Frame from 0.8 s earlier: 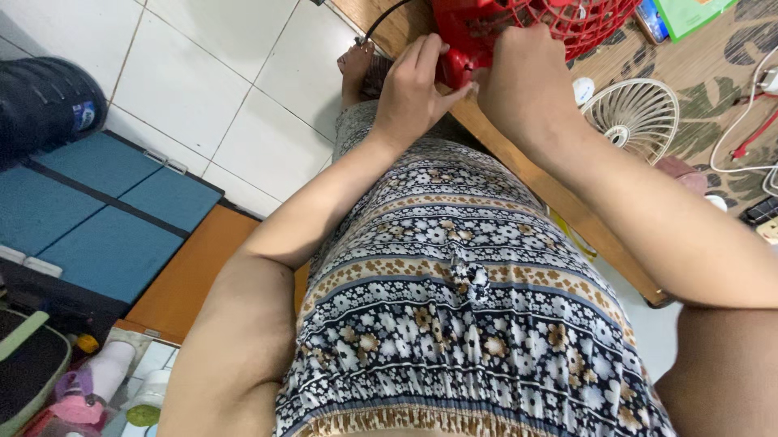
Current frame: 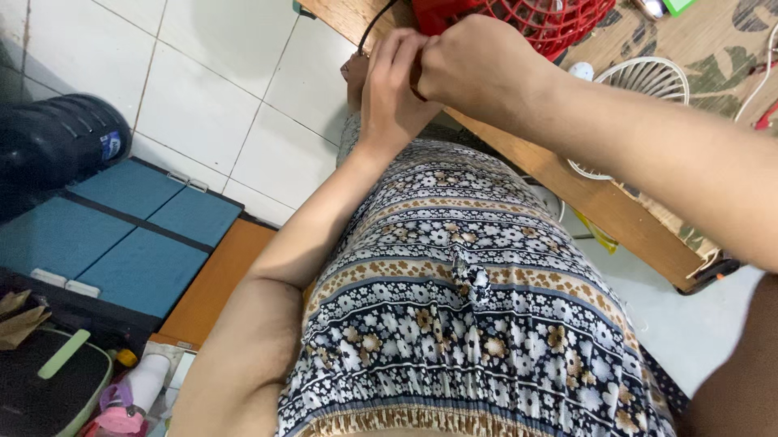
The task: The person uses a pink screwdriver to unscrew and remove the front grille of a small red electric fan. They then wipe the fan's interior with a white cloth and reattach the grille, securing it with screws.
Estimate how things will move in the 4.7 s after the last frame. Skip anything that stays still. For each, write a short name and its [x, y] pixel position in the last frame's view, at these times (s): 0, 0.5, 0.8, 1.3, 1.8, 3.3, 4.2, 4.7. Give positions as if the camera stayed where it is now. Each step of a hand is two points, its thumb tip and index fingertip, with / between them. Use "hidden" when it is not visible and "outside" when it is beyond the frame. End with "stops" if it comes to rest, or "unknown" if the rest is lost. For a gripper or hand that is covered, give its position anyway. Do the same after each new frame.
pink screwdriver: hidden hidden hidden [408, 41] [351, 30] [538, 110] [538, 106] [571, 76]
small white cloth: hidden hidden hidden [416, 51] [382, 35] [389, 47] [362, 30] [370, 84]
left hand: [440, 90]/[425, 46] [428, 79]/[432, 30] [441, 91]/[438, 54] [445, 41]/[422, 38] [365, 40]/[390, 50] [404, 41]/[397, 35] [389, 14]/[380, 18] [389, 83]/[389, 92]
right hand: [459, 71]/[466, 77] [435, 79]/[440, 47] [416, 56]/[426, 30] [445, 45]/[441, 27] unknown

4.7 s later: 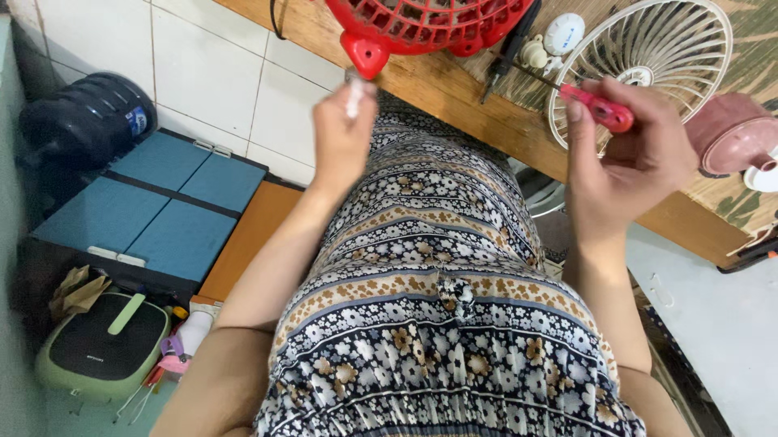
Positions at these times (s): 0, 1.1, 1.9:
pink screwdriver: [574, 95] [518, 115] [484, 102]
small white cloth: [354, 95] [492, 94] [481, 104]
left hand: [374, 92]/[377, 100] [469, 99]/[485, 82] [455, 71]/[466, 64]
right hand: [580, 99]/[610, 84] [529, 118]/[519, 107] [519, 122]/[514, 112]

